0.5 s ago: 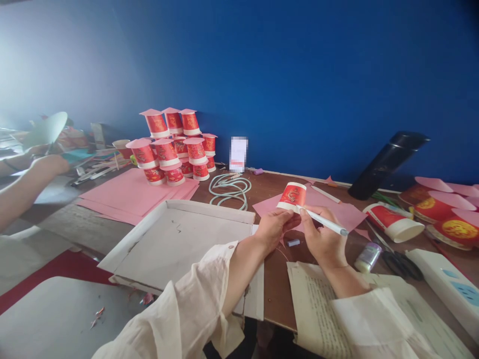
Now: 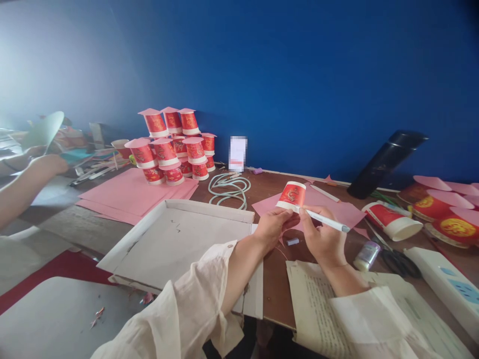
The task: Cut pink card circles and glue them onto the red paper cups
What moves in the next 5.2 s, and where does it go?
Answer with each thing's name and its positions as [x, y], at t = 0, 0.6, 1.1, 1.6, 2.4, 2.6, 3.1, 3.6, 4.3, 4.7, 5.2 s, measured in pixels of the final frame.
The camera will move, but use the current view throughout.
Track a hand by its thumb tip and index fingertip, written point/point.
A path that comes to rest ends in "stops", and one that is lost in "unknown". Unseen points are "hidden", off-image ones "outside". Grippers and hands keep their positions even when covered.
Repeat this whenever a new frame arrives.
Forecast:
red paper cup: [292, 195] [294, 193] [294, 176] [294, 179] [296, 179] [294, 180] stops
white marker pen: [325, 220] [326, 220] [322, 197] [323, 196] [320, 196] [320, 197] [319, 196] [320, 196] [319, 198] stops
left hand: [296, 209]/[298, 213] [295, 207]/[297, 211] [298, 186]/[298, 190] [298, 189]/[297, 193] stops
right hand: [303, 211]/[303, 210] [302, 212]/[303, 211] [308, 187]/[309, 183] [305, 191]/[302, 189] [304, 192]/[302, 190] [304, 191]/[302, 191] [301, 194]/[300, 194] stops

